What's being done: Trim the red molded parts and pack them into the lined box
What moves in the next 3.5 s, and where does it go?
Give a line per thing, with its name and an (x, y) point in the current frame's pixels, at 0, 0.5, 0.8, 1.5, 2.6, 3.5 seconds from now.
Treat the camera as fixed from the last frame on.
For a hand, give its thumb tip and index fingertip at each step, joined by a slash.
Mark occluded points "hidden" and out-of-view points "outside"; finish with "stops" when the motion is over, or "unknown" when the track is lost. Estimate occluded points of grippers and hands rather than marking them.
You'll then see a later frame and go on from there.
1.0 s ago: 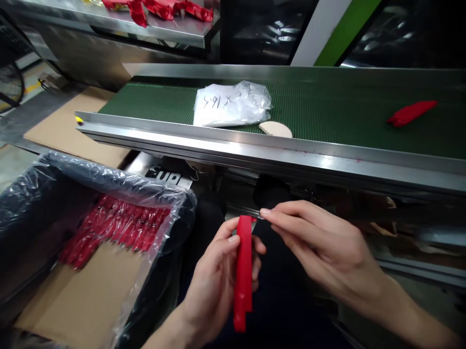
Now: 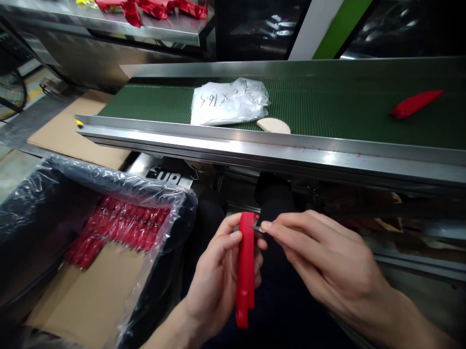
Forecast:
red molded plastic part: (246, 269) (240, 252) (239, 246) (241, 273) (239, 275) (243, 285)
cream-handled trimming knife: (284, 235) (292, 262) (294, 271) (307, 227) (294, 229) (303, 232)
left hand: (242, 230)/(249, 221) (236, 220)/(244, 210) (235, 215)/(242, 206) (271, 253)/(258, 234) (262, 256)/(266, 234) (255, 260)/(270, 251)
right hand: (287, 246)/(264, 229) (287, 277)/(260, 265) (286, 288)/(257, 275) (301, 243)/(275, 223) (295, 244)/(274, 227) (300, 253)/(280, 239)

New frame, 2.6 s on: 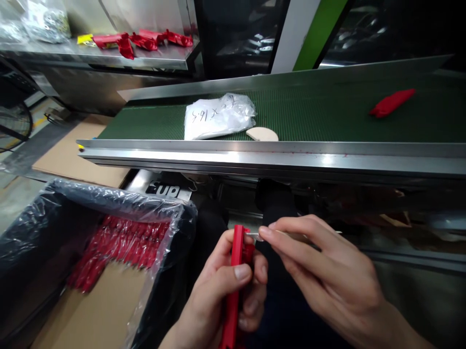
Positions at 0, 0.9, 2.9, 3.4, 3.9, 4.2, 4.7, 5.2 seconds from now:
red molded plastic part: (235, 286) (239, 296) (319, 113) stops
red molded plastic part: (392, 103) (392, 103) (396, 90) (289, 179) (250, 264) (246, 266) (247, 270) (250, 272)
cream-handled trimming knife: (291, 234) (301, 238) hidden hidden (283, 214) (282, 219) (282, 221) (292, 223)
left hand: (252, 264)/(256, 243) (245, 269)/(260, 259) (415, 91)/(413, 74) (306, 165)/(276, 140) (244, 223)/(253, 217) (238, 225)/(248, 220) (239, 229)/(248, 224) (243, 229)/(251, 225)
right hand: (287, 250)/(262, 235) (293, 258)/(269, 246) unknown

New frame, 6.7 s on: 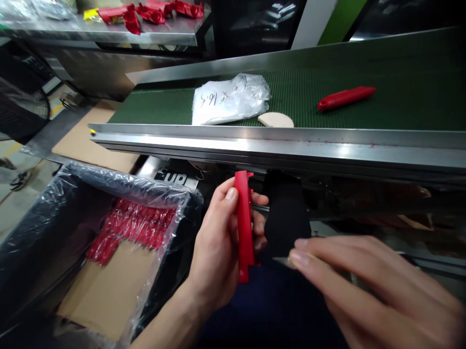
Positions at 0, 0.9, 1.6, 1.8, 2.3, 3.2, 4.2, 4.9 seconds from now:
red molded plastic part: (244, 227) (272, 261) (284, 272) (317, 304) (284, 295) (251, 286) (203, 210) (198, 207)
cream-handled trimming knife: (328, 267) (345, 219) (336, 229) (339, 205) (355, 227) (339, 216) (267, 247) (262, 236)
left hand: (241, 192)/(248, 186) (306, 255)/(284, 222) (297, 264)/(301, 227) (322, 314)/(326, 254) (278, 255)/(323, 272) (259, 236)/(316, 257) (184, 182)/(209, 173) (184, 180)/(207, 175)
right hand: (320, 282)/(287, 265) (338, 225)/(315, 204) (340, 243)/(312, 224) (347, 230)/(330, 205) (349, 246)/(320, 241) (344, 227)/(327, 207) (245, 256)/(219, 248) (247, 242)/(217, 237)

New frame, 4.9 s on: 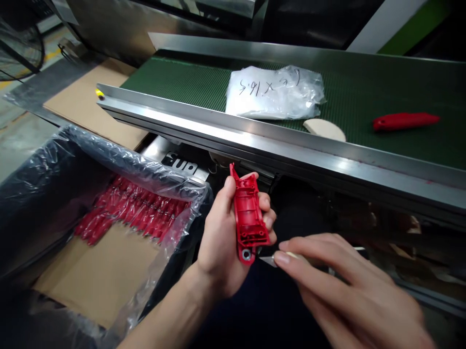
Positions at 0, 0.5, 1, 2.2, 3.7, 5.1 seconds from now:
red molded plastic part: (248, 215) (241, 218) hidden (294, 216) (294, 219) (329, 230)
cream-handled trimming knife: (306, 258) (404, 151) (356, 102) (371, 103) stops
small clear plastic bag: hidden hidden hidden (323, 166) (313, 240) (314, 257)
left hand: (233, 178)/(263, 179) (224, 171)/(256, 164) unknown
right hand: (310, 272)/(277, 261) (387, 158)/(378, 133) (333, 102)/(328, 100) (328, 167)/(343, 186) (332, 236)/(322, 217) (403, 226)/(375, 231)

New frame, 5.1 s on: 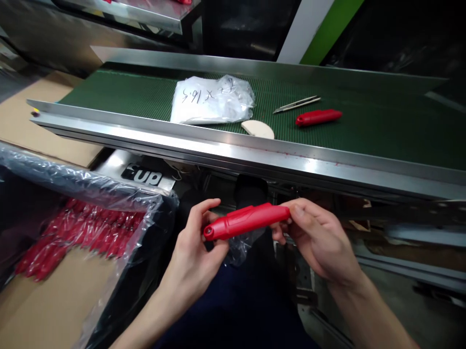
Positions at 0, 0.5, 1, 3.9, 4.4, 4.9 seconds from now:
red molded plastic part: (318, 117) (318, 117) (318, 117) (318, 117) (315, 121) (303, 158)
red molded plastic part: (246, 221) (241, 226) (277, 225) hidden hidden hidden
small clear plastic bag: (239, 247) (241, 217) (228, 205) hidden hidden hidden
left hand: (222, 235)/(219, 203) (214, 230)/(199, 199) (217, 215)/(209, 211) unknown
right hand: (292, 207)/(277, 215) (279, 232)/(274, 223) (312, 262)/(306, 250) (249, 202)/(253, 202) (327, 111)/(333, 109) (350, 172)/(346, 160)

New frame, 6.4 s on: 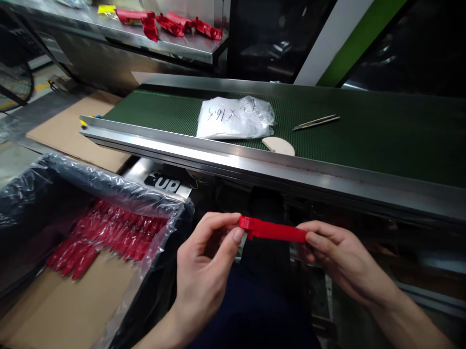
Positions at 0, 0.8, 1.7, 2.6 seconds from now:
red molded plastic part: (272, 231) (263, 230) (216, 248) (188, 233)
left hand: (241, 229)/(242, 219) (233, 222)/(224, 214) (226, 229)/(238, 206) (182, 214)/(194, 202)
right hand: (307, 237)/(294, 233) (302, 254)/(294, 239) (275, 168)/(264, 165) (249, 126)/(252, 122)

